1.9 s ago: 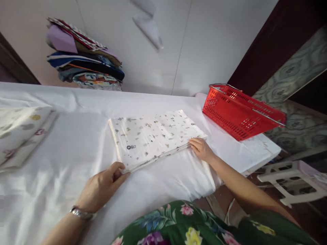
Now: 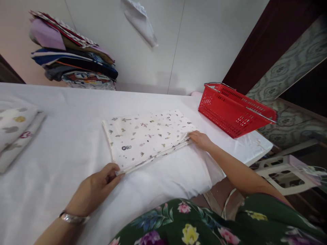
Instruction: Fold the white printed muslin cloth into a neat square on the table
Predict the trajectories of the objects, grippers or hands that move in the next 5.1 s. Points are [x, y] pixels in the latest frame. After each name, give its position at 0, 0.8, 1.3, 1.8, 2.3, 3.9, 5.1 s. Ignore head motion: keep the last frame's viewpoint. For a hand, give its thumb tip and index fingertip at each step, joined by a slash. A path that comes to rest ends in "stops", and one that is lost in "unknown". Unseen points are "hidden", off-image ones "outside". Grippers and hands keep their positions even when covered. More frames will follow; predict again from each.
white printed muslin cloth: [149, 137] [152, 136] [152, 136] [152, 136] [150, 137] [149, 136] [159, 136]
left hand: [120, 176]/[118, 173] [120, 177]/[118, 173] [120, 176]/[118, 173] [120, 177]/[119, 174] [119, 176]/[117, 173] [118, 175]/[116, 172] [114, 166]/[115, 170]
right hand: [192, 139]/[189, 139] [187, 143]/[182, 143] [181, 146]/[177, 146] [176, 149]/[171, 150] [181, 151]/[177, 152] [200, 135]/[203, 138] [197, 133]/[197, 130]

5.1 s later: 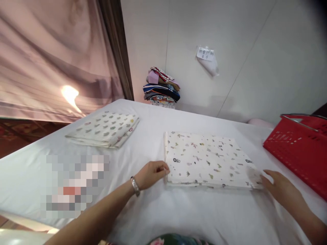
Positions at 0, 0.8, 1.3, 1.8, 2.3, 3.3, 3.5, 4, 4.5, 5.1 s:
white printed muslin cloth: [207, 159] [205, 159] [205, 159] [204, 159] [206, 158] [203, 158] [200, 157] [196, 158] [200, 160] [208, 158]
left hand: [169, 171]/[167, 174] [165, 132]/[170, 131] [165, 132]/[168, 131] [163, 133]/[167, 131] [167, 134]/[167, 131] [169, 140]/[167, 134] [171, 141]/[171, 136] [181, 140]/[178, 133] [180, 144]/[179, 135] [171, 157]/[167, 147]

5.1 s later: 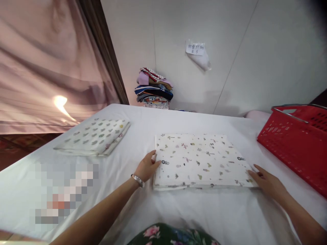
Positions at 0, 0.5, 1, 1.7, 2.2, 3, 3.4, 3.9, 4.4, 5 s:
white printed muslin cloth: [198, 159] [200, 159] [202, 161] [200, 167] [199, 167] [199, 166] [198, 167] [198, 167] [199, 167] [201, 172]
left hand: [159, 161]/[156, 151] [163, 168]/[156, 154] [165, 172]/[157, 157] [163, 195]/[159, 172] [161, 196]/[159, 182] [159, 193]/[158, 197] [161, 197]/[160, 195] [158, 196]/[160, 197] [162, 200]/[160, 195] [160, 197]/[161, 197]
right hand: [249, 171]/[253, 165] [250, 170]/[252, 168] [254, 173]/[257, 168] [172, 195]/[167, 189] [165, 193]/[164, 189] [165, 193]/[165, 194] [167, 189]/[166, 192] [163, 200]/[164, 195] [165, 194]/[165, 192] [167, 192]/[166, 194]

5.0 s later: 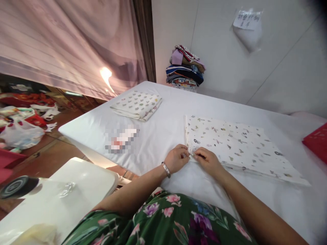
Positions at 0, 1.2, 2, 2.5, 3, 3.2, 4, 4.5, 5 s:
white printed muslin cloth: [233, 146] [233, 146] [229, 144] [229, 145] [228, 142] [228, 141] [218, 135] [210, 137] [208, 138]
left hand: [188, 158]/[189, 159] [187, 158]/[187, 156] [187, 151]/[185, 146] [184, 139]/[183, 136] [200, 115]/[194, 111] [200, 119]/[195, 116] [194, 112]/[190, 112] [192, 109]/[187, 111] [192, 108]/[187, 111]
right hand: [195, 156]/[194, 158] [192, 162]/[191, 157] [192, 159]/[192, 155] [194, 160]/[191, 154] [193, 162]/[189, 156] [192, 162]/[190, 156] [183, 150]/[182, 150] [210, 139]/[205, 133] [251, 124]/[253, 126]

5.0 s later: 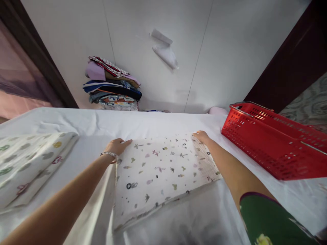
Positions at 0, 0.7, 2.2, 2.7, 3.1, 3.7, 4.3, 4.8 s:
white printed muslin cloth: [162, 169] [164, 155] [169, 158] [169, 157] [169, 155] [169, 157] [169, 157] [169, 162]
left hand: [131, 141]/[126, 145] [132, 135]/[128, 134] [122, 156]/[123, 154] [126, 136]/[123, 140] unknown
right hand: [193, 135]/[195, 136] [192, 128]/[194, 126] [200, 157]/[198, 150] [200, 157]/[200, 152] [200, 157]/[200, 152] [201, 157]/[200, 152] [202, 156]/[200, 152] [177, 181]/[173, 178]

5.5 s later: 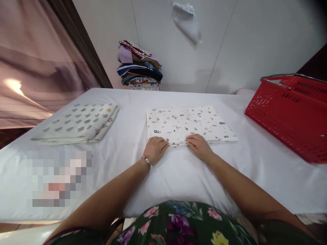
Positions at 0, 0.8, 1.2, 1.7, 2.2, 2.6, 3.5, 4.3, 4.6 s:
left hand: [168, 145]/[169, 145] [166, 146]/[169, 144] [166, 145]/[167, 146] [164, 143]/[165, 145] [165, 144]/[166, 146] [168, 147]/[166, 147] [161, 145]/[167, 145] [166, 146]/[169, 145] [167, 147]/[170, 147]

